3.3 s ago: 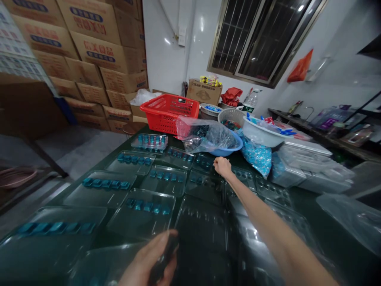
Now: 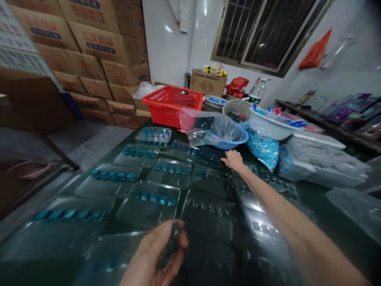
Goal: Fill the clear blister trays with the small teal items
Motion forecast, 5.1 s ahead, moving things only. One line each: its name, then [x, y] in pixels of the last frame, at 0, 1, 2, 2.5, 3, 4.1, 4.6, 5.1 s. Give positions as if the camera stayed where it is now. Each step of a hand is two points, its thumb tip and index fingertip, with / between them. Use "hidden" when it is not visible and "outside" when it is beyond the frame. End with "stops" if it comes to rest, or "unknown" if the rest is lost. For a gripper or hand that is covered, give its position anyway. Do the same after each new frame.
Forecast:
first handful of small teal items: [170, 245] outside outside outside [175, 268] outside outside outside
small teal square piece: hidden [186, 269] [195, 273] [205, 204] [209, 175] hidden hidden hidden
left hand: [176, 223]/[181, 223] [180, 267]/[191, 270] [184, 270]/[187, 278] [193, 248]/[197, 264] [184, 245]/[184, 230] [178, 271]/[184, 257] outside/[192, 281] [182, 275]/outside
right hand: [221, 158]/[223, 156] [197, 270]/[196, 276] [199, 277]/[198, 283] [201, 280]/[194, 271] [213, 173]/[212, 173] [196, 266]/[188, 268] [198, 284]/outside [196, 284]/outside

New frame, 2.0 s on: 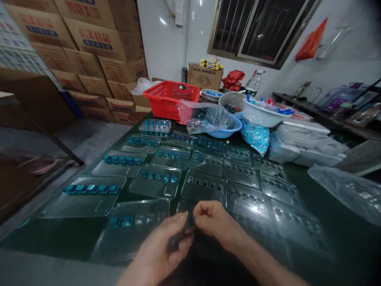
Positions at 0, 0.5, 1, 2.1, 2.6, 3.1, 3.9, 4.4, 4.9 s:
first handful of small teal items: [182, 234] [185, 226] [178, 211] [180, 226] [177, 232] [174, 239] [178, 223] [178, 215] [174, 216]
small teal square piece: [193, 217] [201, 178] [206, 157] hidden hidden hidden hidden hidden hidden
small teal square piece: hidden hidden hidden [185, 213] hidden hidden [219, 160] [214, 158] [211, 158]
left hand: [185, 215]/[188, 220] [191, 202]/[195, 213] [184, 196]/[185, 191] [180, 213]/[185, 207] [186, 219]/[191, 219] [184, 216]/[180, 226] [189, 209]/[191, 197] [184, 196]/[191, 200] [178, 196]/[185, 194]
right hand: [196, 220]/[196, 223] [197, 220]/[192, 215] [209, 156]/[208, 156] [194, 211]/[188, 212] [195, 219]/[195, 222] [194, 219]/[195, 226] [219, 163]/[218, 160] [215, 158]/[213, 157] [212, 160]/[212, 159]

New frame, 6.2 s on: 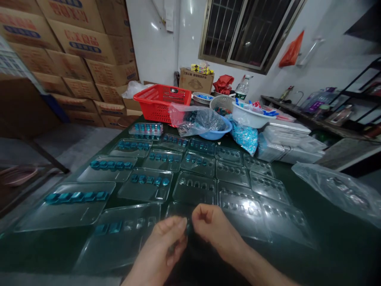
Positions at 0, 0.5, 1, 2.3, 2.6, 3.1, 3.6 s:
first handful of small teal items: [177, 241] [179, 237] [181, 220] hidden hidden hidden hidden
small teal square piece: [189, 224] [191, 220] [213, 160] hidden hidden hidden hidden
small teal square piece: hidden hidden hidden [177, 221] [178, 226] [176, 217] [177, 213]
left hand: [184, 222]/[184, 229] [186, 212]/[189, 220] [181, 203]/[189, 206] [175, 230]/[175, 216] [178, 238]/[181, 232] [174, 223]/[178, 224] [174, 218]/[175, 218]
right hand: [194, 225]/[195, 227] [196, 226]/[190, 215] [215, 161]/[214, 160] [186, 225]/[185, 224] [181, 227]/[181, 224] [183, 219]/[174, 213] [179, 218]/[178, 212]

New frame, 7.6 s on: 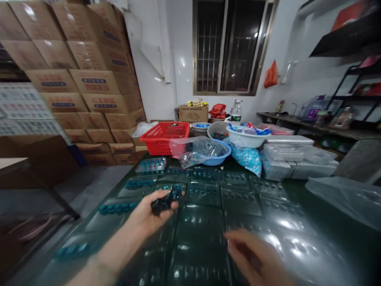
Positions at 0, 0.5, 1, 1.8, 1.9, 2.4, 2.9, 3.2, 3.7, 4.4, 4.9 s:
second handful of small teal items: [166, 199] [174, 279] [175, 282] [175, 282] [174, 283] outside outside outside outside outside outside
small teal square piece: hidden hidden [185, 263] [188, 268] [188, 269] [191, 273] [194, 271] [195, 273] [211, 224] [194, 215] [192, 215]
left hand: [169, 191]/[171, 190] [179, 267]/[180, 257] [184, 272]/[184, 263] [181, 268]/[178, 256] [178, 270]/[175, 257] [178, 285]/[184, 259] [189, 285]/[188, 267] [192, 285]/[189, 278] outside/[159, 277] [161, 280]/[157, 274] [162, 274]/[158, 272]
right hand: [223, 251]/[215, 239] [197, 272]/[189, 259] [193, 269]/[195, 264] [199, 272]/[201, 265] [203, 270]/[203, 263] [204, 275]/[204, 265] [202, 268]/[201, 264] [201, 278]/[200, 275] [217, 224]/[215, 216] [196, 215]/[194, 211] [193, 217]/[191, 212]

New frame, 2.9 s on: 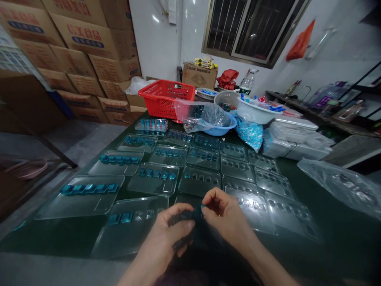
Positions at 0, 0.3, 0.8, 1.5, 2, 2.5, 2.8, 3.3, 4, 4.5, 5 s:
second handful of small teal items: [183, 227] [185, 232] [163, 231] [160, 229] [162, 226] [162, 226] [162, 226] [163, 226] [165, 224] [169, 223] [169, 224]
small teal square piece: [199, 211] [201, 213] [214, 181] [196, 173] [194, 173] [193, 174] [194, 176] [195, 175] [200, 175] [199, 175] [197, 175]
left hand: [194, 220]/[192, 209] [196, 220]/[191, 216] [168, 219]/[164, 214] [166, 215]/[161, 211] [168, 211]/[163, 210] [166, 213]/[162, 211] [166, 213]/[162, 210] [168, 213]/[163, 210] [169, 211]/[165, 209] [173, 211]/[167, 209] [174, 212]/[168, 209]
right hand: [205, 210]/[205, 207] [205, 217]/[204, 214] [219, 181]/[217, 175] [197, 173]/[195, 170] [194, 175]/[192, 171] [195, 176]/[192, 173] [197, 176]/[192, 173] [197, 177]/[196, 173] [202, 176]/[201, 173] [203, 176]/[203, 174] [198, 177]/[198, 175]

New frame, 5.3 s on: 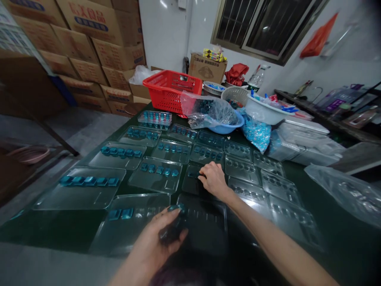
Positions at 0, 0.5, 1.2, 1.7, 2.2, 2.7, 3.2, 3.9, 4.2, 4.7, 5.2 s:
second handful of small teal items: [174, 225] [179, 232] [174, 229] [176, 225] [184, 237] [187, 237] [184, 239] [187, 239] [187, 240] [191, 247] [182, 243]
small teal square piece: hidden [190, 215] [207, 176] stops
small teal square piece: hidden hidden hidden hidden hidden hidden hidden [196, 226] [191, 226] [195, 230] [216, 175]
left hand: [178, 213]/[176, 209] [181, 220]/[182, 219] [175, 215]/[181, 210] [178, 211]/[184, 206] [188, 221]/[192, 220] [193, 221]/[193, 223] [194, 227]/[194, 228] [193, 228]/[194, 229] [190, 230]/[185, 224] [196, 228]/[190, 228] [191, 220]/[189, 225]
right hand: [200, 177]/[200, 176] [198, 220]/[188, 217] [208, 176]/[207, 175] [204, 189]/[199, 177] [207, 222]/[205, 225] [204, 221]/[204, 229] [202, 231]/[203, 241] [205, 226]/[206, 235] [203, 237]/[197, 227] [202, 239]/[198, 233] [217, 177]/[215, 175]

